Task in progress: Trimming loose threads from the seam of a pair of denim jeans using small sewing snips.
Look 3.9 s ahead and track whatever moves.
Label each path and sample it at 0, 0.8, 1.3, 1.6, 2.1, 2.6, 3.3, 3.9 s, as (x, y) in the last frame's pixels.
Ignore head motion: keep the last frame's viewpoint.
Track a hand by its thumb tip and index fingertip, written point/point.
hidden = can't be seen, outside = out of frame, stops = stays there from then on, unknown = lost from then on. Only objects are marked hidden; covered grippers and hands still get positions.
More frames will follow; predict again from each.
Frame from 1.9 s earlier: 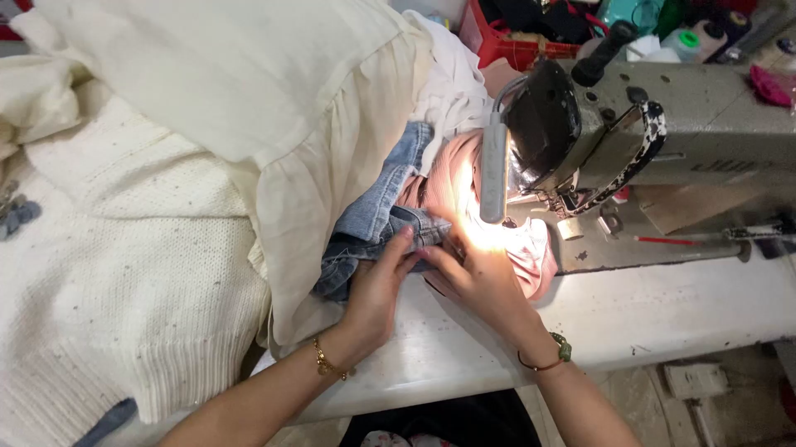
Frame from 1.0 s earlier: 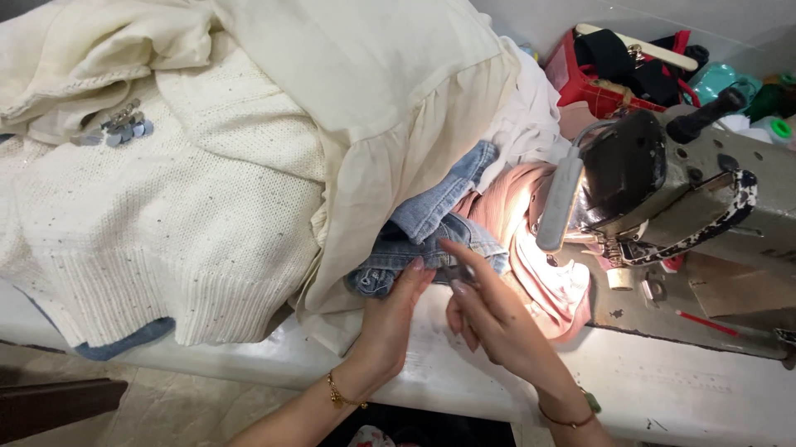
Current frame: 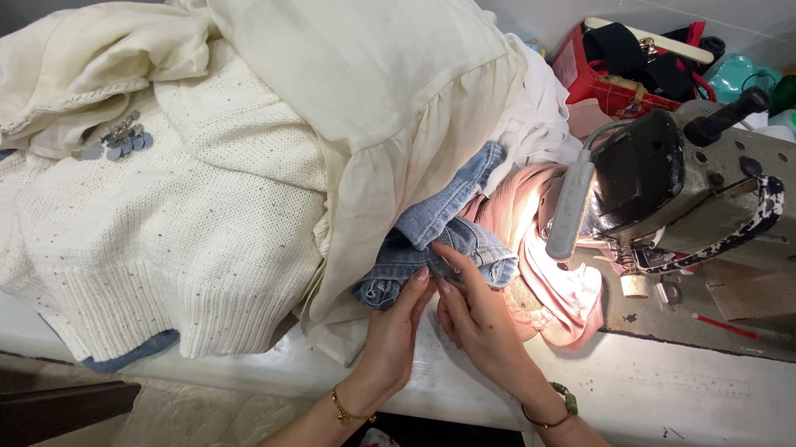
small metal sewing snips: (443, 273) (443, 270) (442, 270) (443, 270) (450, 272) (450, 271) (477, 281) (451, 271)
right hand: (442, 288)/(433, 251) (442, 286)/(432, 250) (441, 283)/(435, 248) (442, 284)/(437, 247) (447, 282)/(436, 252) (447, 282)/(438, 251) (450, 277)/(458, 251) (458, 260)/(468, 254)

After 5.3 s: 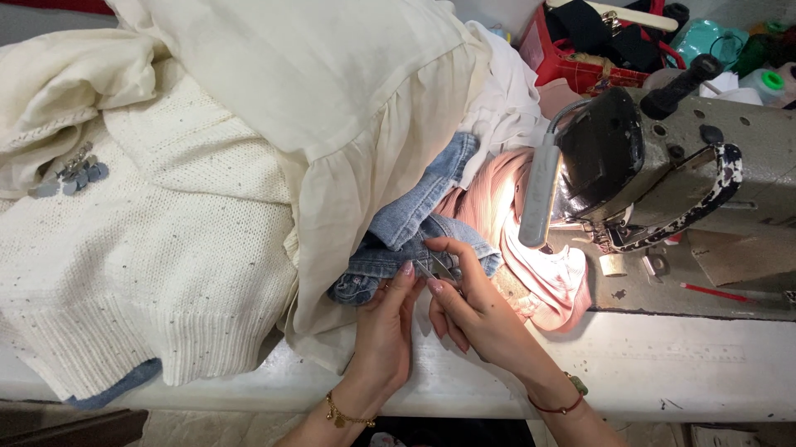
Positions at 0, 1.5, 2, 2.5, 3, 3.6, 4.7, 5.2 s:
small metal sewing snips: (439, 273) (453, 283) (449, 274) (431, 248) (458, 269) (431, 266) (451, 279) (448, 284)
right hand: (437, 281)/(427, 251) (451, 264)/(428, 248) (423, 265)/(432, 255) (437, 247)/(446, 241) (455, 277)/(465, 271) (427, 276)/(449, 273) (447, 291)/(430, 256) (446, 294)/(426, 255)

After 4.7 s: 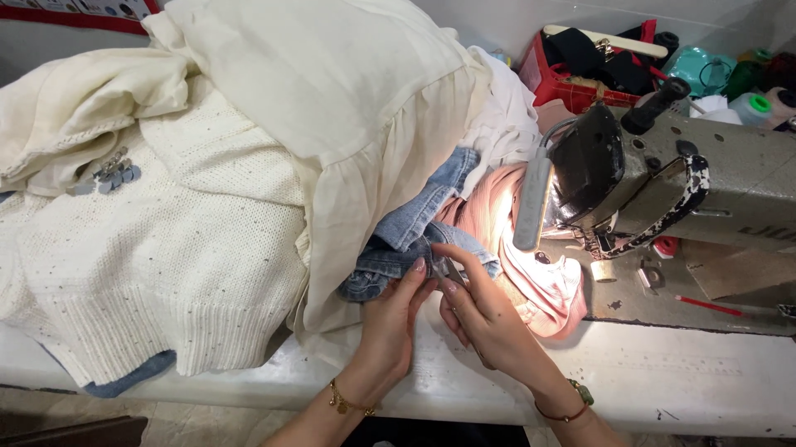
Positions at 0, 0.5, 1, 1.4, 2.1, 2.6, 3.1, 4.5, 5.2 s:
small metal sewing snips: (451, 276) (449, 280) (446, 275) (446, 275) (444, 278) (445, 275) (445, 274) (434, 272) (445, 275)
left hand: (416, 267)/(419, 257) (419, 276)/(419, 263) (419, 277)/(417, 267) stops

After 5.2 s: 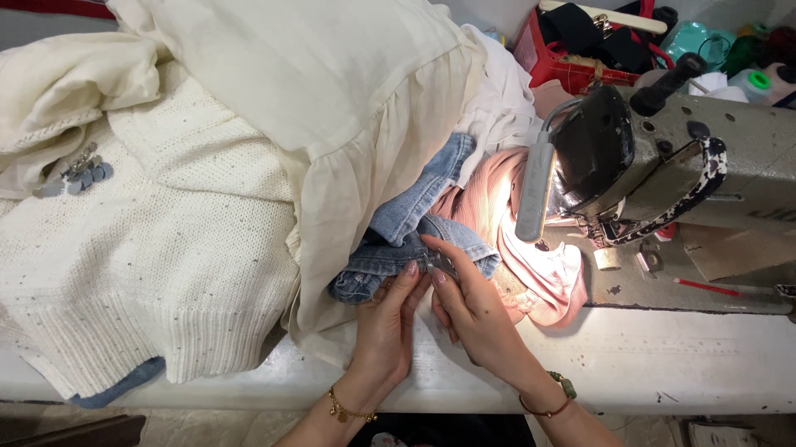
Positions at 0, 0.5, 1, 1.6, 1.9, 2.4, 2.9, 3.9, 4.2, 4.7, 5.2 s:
small metal sewing snips: (442, 268) (451, 285) (443, 271) (444, 273) (444, 272) (443, 269) (446, 271) (441, 265) (460, 261) (475, 257) (465, 267)
right hand: (437, 277)/(423, 245) (454, 258)/(427, 238) (437, 281)/(426, 246) (441, 278)/(425, 249) (440, 278)/(424, 248) (435, 281)/(426, 248) (442, 283)/(428, 249) (438, 278)/(427, 247) (447, 269)/(441, 244) (453, 259)/(457, 261) (437, 272)/(445, 253)

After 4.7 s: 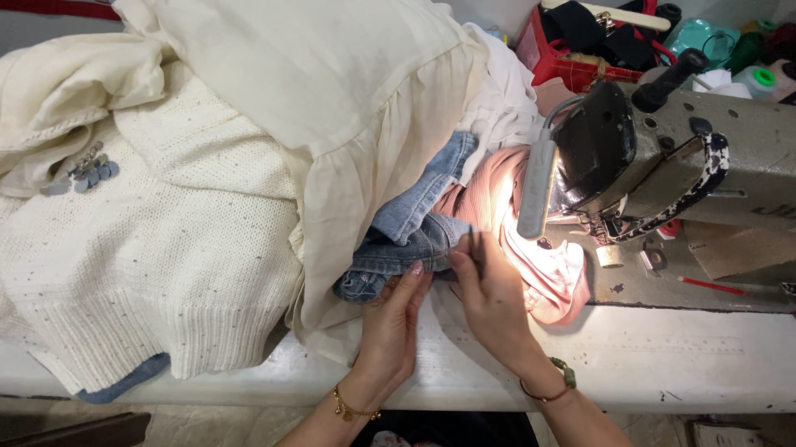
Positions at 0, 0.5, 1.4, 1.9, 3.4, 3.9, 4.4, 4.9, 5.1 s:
small metal sewing snips: (476, 252) (467, 262) (457, 251) (451, 262) (450, 256) (452, 274) (437, 267) (452, 269) (448, 281)
left hand: (414, 269)/(412, 260) (414, 269)/(412, 259) (418, 270)/(417, 252) (416, 270)/(414, 258) (420, 274)/(422, 255) (414, 272)/(414, 262) (411, 271)/(420, 261) (397, 278)/(432, 262) (458, 357)/(452, 318)
right hand: (454, 254)/(458, 256) (438, 267)/(446, 248) (440, 256)/(450, 252) (451, 273)/(433, 243) (434, 263)/(439, 262) (452, 279)/(451, 262) (428, 276)/(450, 261) (430, 290)/(437, 246) (445, 290)/(438, 249)

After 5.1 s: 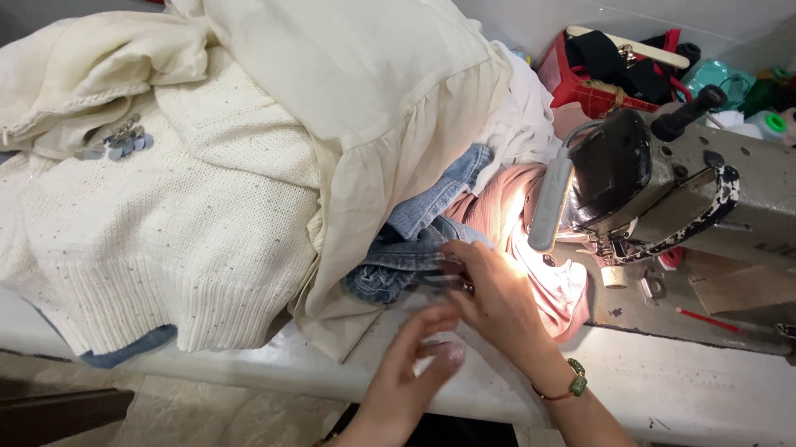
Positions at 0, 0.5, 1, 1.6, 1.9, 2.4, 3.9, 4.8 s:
blue denim jeans: (420, 237) (425, 245) (431, 244) stops
small metal sewing snips: (455, 279) (456, 282) (447, 294) (446, 287) (437, 288) (437, 286) stops
left hand: (459, 353)/(456, 316) (379, 275)/(404, 279) (391, 268)/(397, 265) (407, 269)/(417, 266) (407, 272)/(417, 265) (410, 272)/(419, 271) stops
right hand: (451, 288)/(449, 248) (456, 284)/(459, 259) (448, 297)/(446, 263) (444, 300)/(431, 263) (433, 297)/(426, 258) (435, 294)/(427, 258) (432, 297)/(429, 259) (427, 295)/(429, 259)

